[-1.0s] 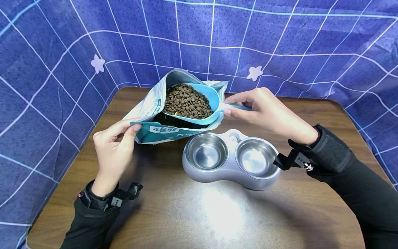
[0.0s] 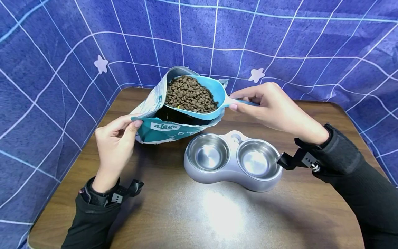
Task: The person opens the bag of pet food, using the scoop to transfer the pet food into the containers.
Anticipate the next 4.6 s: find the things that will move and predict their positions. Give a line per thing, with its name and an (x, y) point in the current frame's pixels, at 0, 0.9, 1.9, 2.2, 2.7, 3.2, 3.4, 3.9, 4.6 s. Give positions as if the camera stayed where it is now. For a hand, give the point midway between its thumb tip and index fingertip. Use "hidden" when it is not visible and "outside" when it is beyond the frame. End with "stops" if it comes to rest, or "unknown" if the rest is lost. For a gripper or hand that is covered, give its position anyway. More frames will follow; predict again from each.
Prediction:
blue plastic scoop: (207, 98) (208, 95) (220, 93) (224, 93) (234, 94) (249, 97) (255, 98) (264, 108) (272, 114)
scoopful of brown kibble: (190, 95) (189, 92) (198, 89) (202, 89) (210, 91) (225, 92) (230, 94) (240, 104) (249, 110)
right hand: (225, 104) (227, 101) (240, 99) (245, 99) (255, 104) (271, 106) (276, 107) (286, 114) (293, 121)

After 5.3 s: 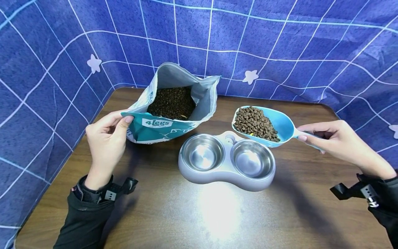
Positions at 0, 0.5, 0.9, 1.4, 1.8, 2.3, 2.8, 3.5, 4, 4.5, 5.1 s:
blue plastic scoop: (275, 128) (280, 133) (283, 138) (285, 145) (286, 150) (287, 153) (286, 155) (287, 156) (287, 156) (287, 156) (290, 154)
scoopful of brown kibble: (254, 124) (260, 129) (264, 135) (269, 141) (270, 147) (272, 152) (272, 154) (274, 156) stops
right hand: (294, 134) (298, 140) (301, 145) (303, 151) (304, 156) (304, 158) (303, 160) (305, 160) (305, 159) (305, 157) (308, 156)

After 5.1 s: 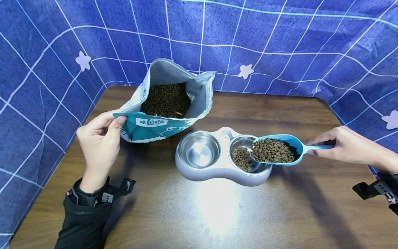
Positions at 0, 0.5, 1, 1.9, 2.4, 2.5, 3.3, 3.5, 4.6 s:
scoopful of brown kibble: (273, 151) (276, 150) (279, 150) (272, 151) (268, 151) (268, 151) (261, 152) (259, 152) (257, 153)
right hand: (304, 151) (309, 150) (311, 150) (308, 147) (307, 145) (307, 145) (303, 142) (300, 142) (305, 141)

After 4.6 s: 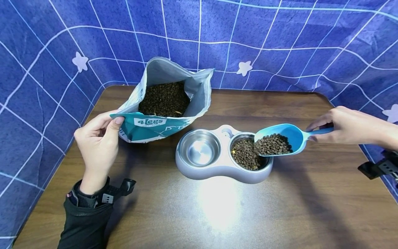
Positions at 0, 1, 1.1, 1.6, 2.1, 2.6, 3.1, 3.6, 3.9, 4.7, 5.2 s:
blue plastic scoop: (289, 139) (290, 138) (289, 138) (285, 134) (284, 132) (285, 131) (284, 117) (277, 95) (271, 89) (246, 92) (227, 94)
scoopful of brown kibble: (257, 151) (254, 152) (254, 152) (251, 153) (250, 153) stops
right hand: (305, 138) (307, 137) (305, 136) (300, 133) (298, 131) (300, 133) (304, 116) (303, 95) (300, 90) unknown

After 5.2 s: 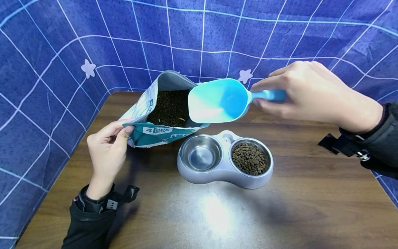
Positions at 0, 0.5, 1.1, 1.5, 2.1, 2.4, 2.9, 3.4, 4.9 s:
blue plastic scoop: (228, 100) (220, 97) (207, 103) (202, 107) (194, 111) (191, 113) (187, 114) (182, 118) (177, 124)
left hand: (128, 124) (128, 123) (128, 123) (130, 125) (130, 127) (132, 127) (132, 128) (132, 129) (134, 132)
right hand: (253, 97) (241, 94) (232, 101) (230, 107) (214, 109) (207, 112) (200, 106) (191, 107) (186, 118)

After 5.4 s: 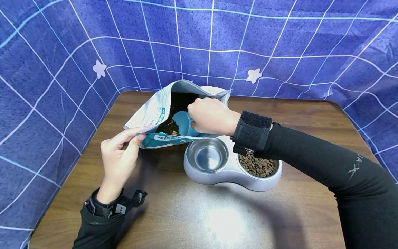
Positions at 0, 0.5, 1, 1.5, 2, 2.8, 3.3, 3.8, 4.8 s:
blue plastic scoop: (183, 124) (181, 125) (178, 124) (176, 124) (174, 125) (173, 123) (172, 120) stops
right hand: (194, 122) (194, 123) (187, 123) (185, 125) (181, 127) (178, 123) (176, 118) (176, 117) (180, 118)

